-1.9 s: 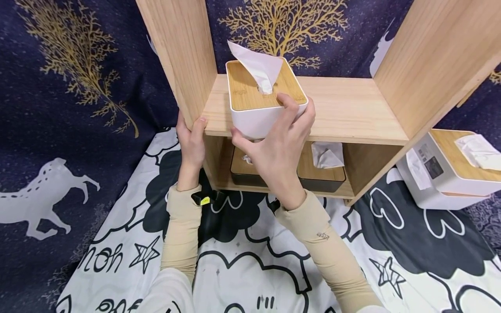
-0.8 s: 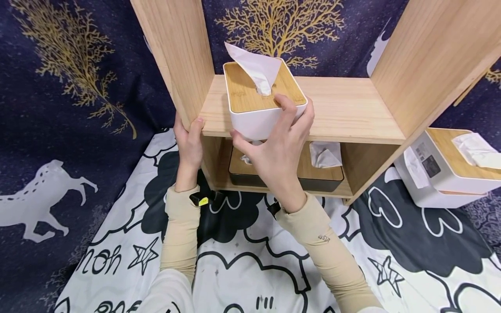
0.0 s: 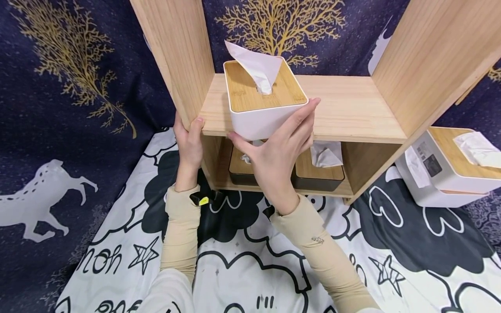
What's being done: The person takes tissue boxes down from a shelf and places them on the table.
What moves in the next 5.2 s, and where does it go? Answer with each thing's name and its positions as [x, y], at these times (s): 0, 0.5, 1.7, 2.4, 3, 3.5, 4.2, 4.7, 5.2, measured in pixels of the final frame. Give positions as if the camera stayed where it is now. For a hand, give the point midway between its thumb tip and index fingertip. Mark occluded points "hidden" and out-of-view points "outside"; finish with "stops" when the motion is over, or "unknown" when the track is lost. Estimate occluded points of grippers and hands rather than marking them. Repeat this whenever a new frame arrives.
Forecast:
white tissue box with bamboo lid: [264, 96] [265, 96] [267, 98] [268, 99] [270, 100] [271, 101] [273, 101] [275, 102] [277, 103]
right hand: [268, 117] [269, 113] [276, 114] [279, 114] [281, 115] [284, 116] [287, 116] [289, 117] [292, 118]

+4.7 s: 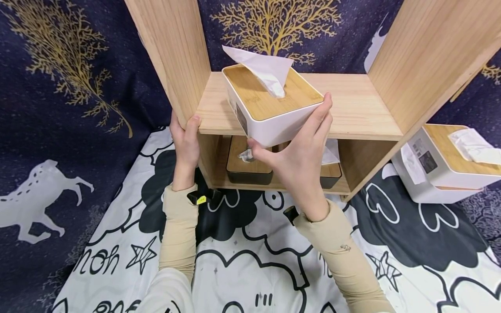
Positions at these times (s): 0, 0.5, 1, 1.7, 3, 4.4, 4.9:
white tissue box with bamboo lid: [272, 100] [274, 101] [276, 101] [277, 102] [279, 104] [285, 109] [287, 110]
right hand: [286, 115] [289, 116] [292, 116] [297, 117] [294, 118] [302, 122] [302, 123]

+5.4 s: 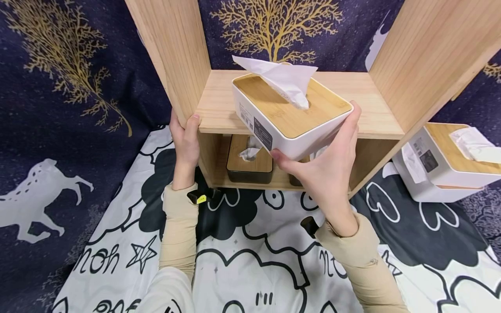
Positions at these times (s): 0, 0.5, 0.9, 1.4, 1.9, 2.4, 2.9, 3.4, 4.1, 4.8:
white tissue box with bamboo lid: [290, 110] [293, 113] [293, 115] [295, 116] [296, 118] [300, 121] [302, 123] [306, 126] [318, 131] [342, 144]
right hand: [307, 124] [308, 127] [309, 130] [312, 131] [314, 134] [318, 137] [320, 140] [325, 141] [341, 151] [367, 164]

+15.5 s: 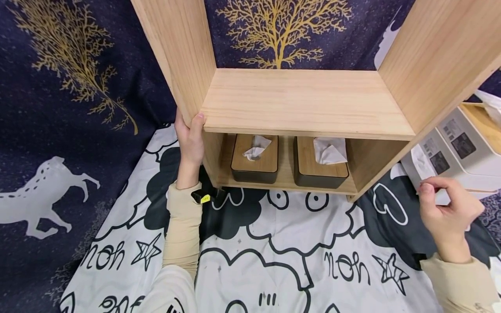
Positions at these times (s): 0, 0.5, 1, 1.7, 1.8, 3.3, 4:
right hand: [428, 181] [389, 191] [352, 185] [336, 172] [335, 172] [317, 162] [314, 159]

